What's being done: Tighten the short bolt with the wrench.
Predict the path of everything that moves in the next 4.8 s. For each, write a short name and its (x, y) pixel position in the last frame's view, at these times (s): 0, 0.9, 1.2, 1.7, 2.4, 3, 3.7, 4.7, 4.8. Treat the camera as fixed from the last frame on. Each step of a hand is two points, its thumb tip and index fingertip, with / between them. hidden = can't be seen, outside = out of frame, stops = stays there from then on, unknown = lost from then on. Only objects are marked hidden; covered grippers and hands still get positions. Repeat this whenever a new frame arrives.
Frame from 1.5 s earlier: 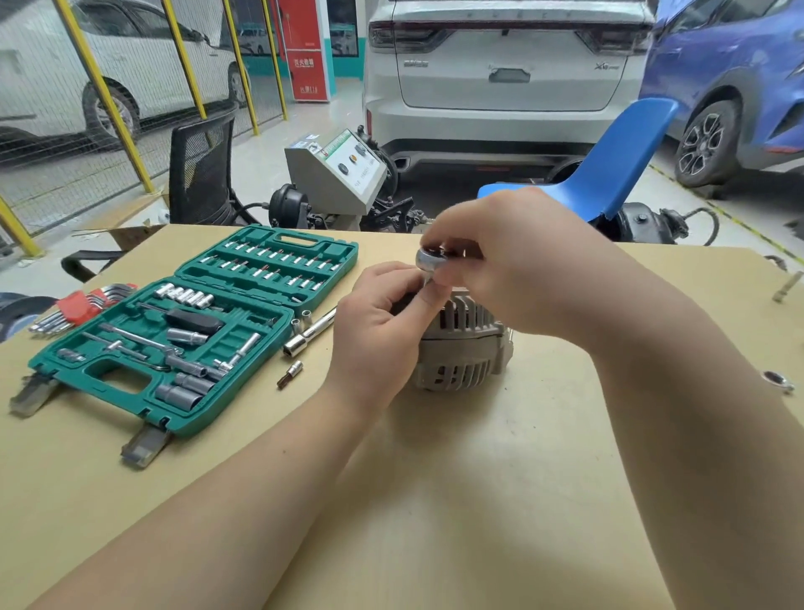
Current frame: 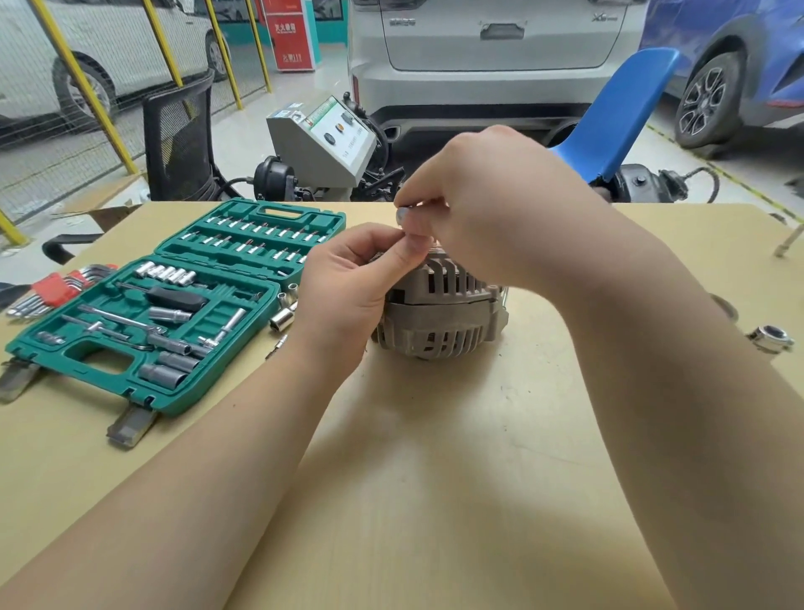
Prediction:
ratchet wrench with green-black handle: (407, 216) (411, 214) (411, 215) (410, 217) (413, 216) (601, 217) (398, 221) (419, 215) (410, 217)
right hand: (412, 212)/(416, 226) (411, 214)/(428, 220) (412, 212)/(396, 207) (407, 216)/(387, 203) (408, 212)/(392, 208) (411, 213)/(411, 200) (400, 221)/(373, 213) (416, 210)/(415, 206) (414, 222)/(402, 212)

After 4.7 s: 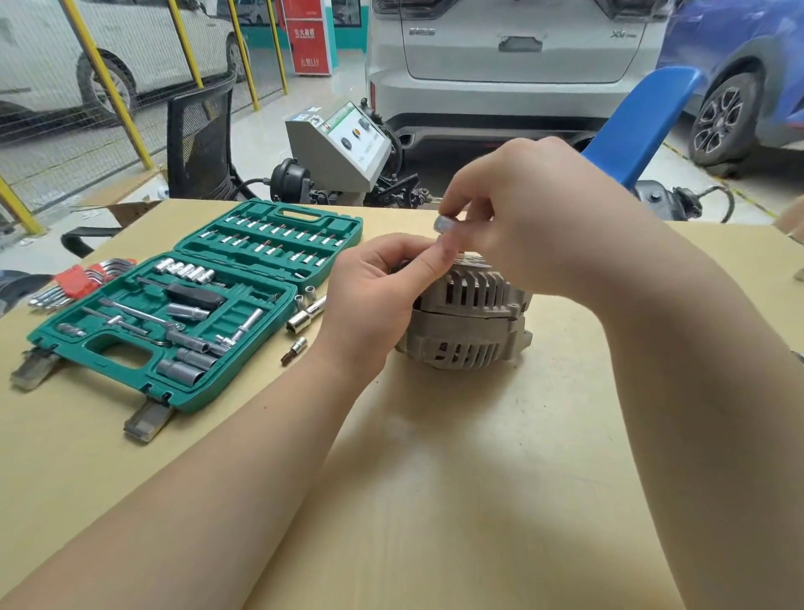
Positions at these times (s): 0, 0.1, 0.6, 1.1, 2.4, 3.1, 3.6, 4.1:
ratchet wrench with green-black handle: (445, 225) (436, 227) (436, 225) (435, 227) (438, 253) (431, 232) (436, 228) (439, 225)
right hand: (443, 220)/(442, 215) (441, 231)/(429, 222) (439, 222)/(429, 215) (437, 225)/(426, 215) (434, 225)/(426, 208) (438, 226)/(412, 211) (437, 220)/(419, 209) (440, 225)/(434, 220)

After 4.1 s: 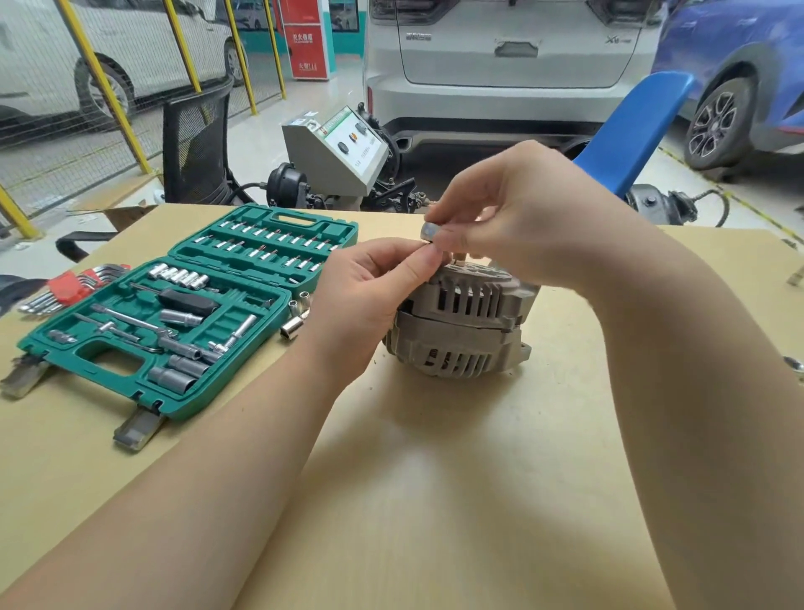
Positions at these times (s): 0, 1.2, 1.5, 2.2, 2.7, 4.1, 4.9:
ratchet wrench with green-black handle: (431, 231) (430, 234) (424, 233) (434, 247) (360, 233) (379, 222) (386, 211)
left hand: (435, 250)/(443, 257) (442, 256)/(444, 251) (432, 245)/(438, 248) (437, 245)/(441, 259) (437, 257)/(441, 272) (446, 262)/(448, 262) (465, 262)/(462, 260)
right hand: (431, 231)/(426, 226) (437, 228)/(429, 214) (422, 234)/(409, 220) (426, 255)/(395, 233) (381, 224)/(415, 244) (389, 222)/(431, 234) (417, 228)/(434, 246)

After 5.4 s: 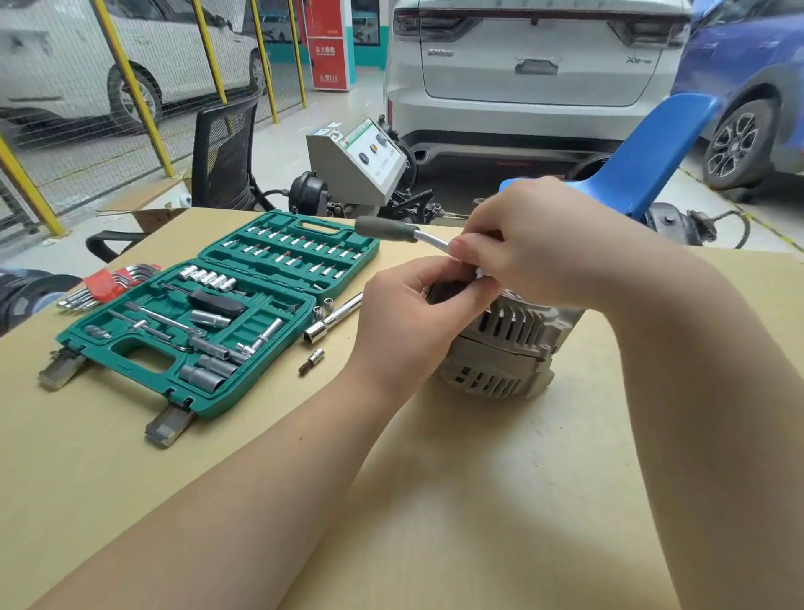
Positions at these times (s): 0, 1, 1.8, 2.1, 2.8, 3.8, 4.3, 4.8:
ratchet wrench with green-black handle: (416, 234) (422, 229) (415, 261) (429, 214) (414, 251) (430, 256) (411, 245) (404, 236)
left hand: (493, 279)/(487, 279) (485, 283)/(488, 279) (485, 282)/(490, 273) (487, 273)/(490, 278) (477, 284)/(495, 282) (475, 283)/(490, 278) (480, 286)/(490, 279) (484, 286)/(498, 277)
right hand: (449, 238)/(468, 268) (445, 245)/(469, 265) (461, 268)/(452, 262) (460, 254)/(470, 258) (469, 264)/(448, 258) (478, 271)/(460, 260) (467, 263)/(452, 260) (466, 262)/(452, 261)

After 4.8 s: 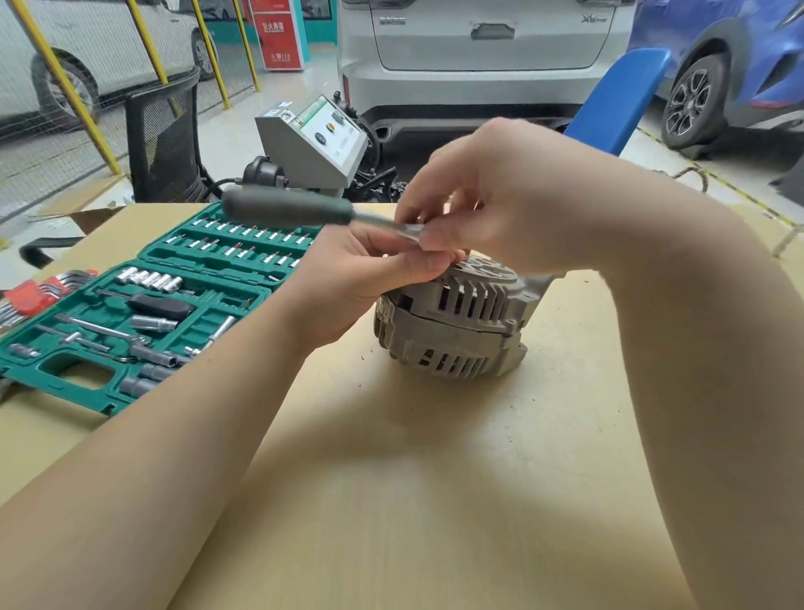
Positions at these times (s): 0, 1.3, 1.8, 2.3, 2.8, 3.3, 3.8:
ratchet wrench with green-black handle: (345, 213) (422, 194) (356, 252) (347, 211) (344, 217) (362, 196) (389, 233)
left hand: (440, 260)/(454, 250) (433, 258)/(451, 250) (441, 256)/(428, 277) (425, 236)/(431, 242) (413, 246)/(420, 243) (418, 251)/(433, 245) (430, 261)/(435, 250)
right hand: (416, 235)/(400, 236) (430, 243)/(416, 229) (430, 244)/(428, 246) (426, 227)/(394, 217) (424, 223)/(392, 232) (433, 224)/(406, 220) (437, 231)/(405, 229)

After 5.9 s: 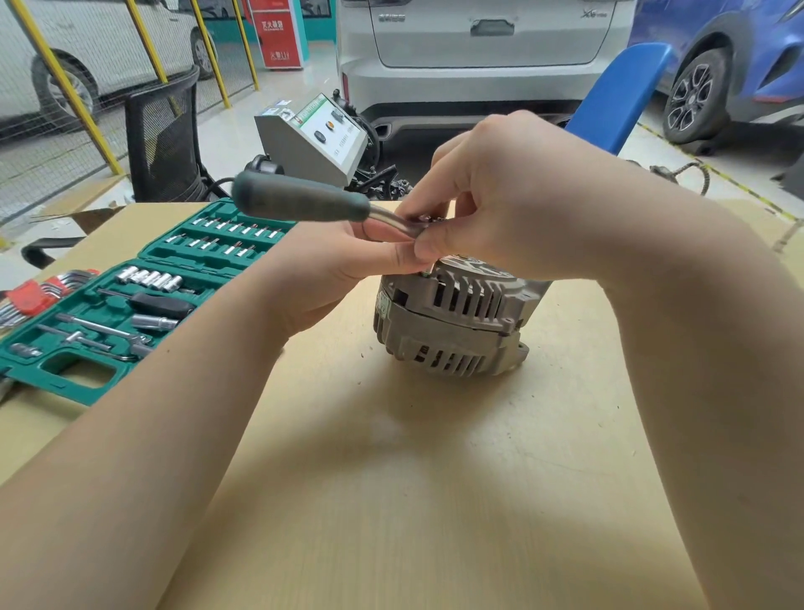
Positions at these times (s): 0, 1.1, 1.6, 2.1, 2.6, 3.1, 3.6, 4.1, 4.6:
ratchet wrench with green-black handle: (356, 208) (358, 216) (356, 224) (350, 201) (498, 261) (346, 198) (329, 229) (373, 233) (396, 252)
left hand: (434, 253)/(450, 240) (434, 265)/(446, 245) (431, 274)/(437, 252) (430, 266)/(437, 249) (436, 264)/(437, 254) (435, 273)/(444, 245) (431, 270)/(444, 248) (431, 262)/(444, 245) (437, 268)/(433, 253)
right hand: (409, 244)/(386, 232) (417, 246)/(390, 228) (412, 247)/(387, 229) (407, 235)/(389, 221) (444, 260)/(409, 244) (391, 237)/(382, 218) (385, 251)/(367, 229) (423, 244)/(400, 238) (433, 253)/(405, 242)

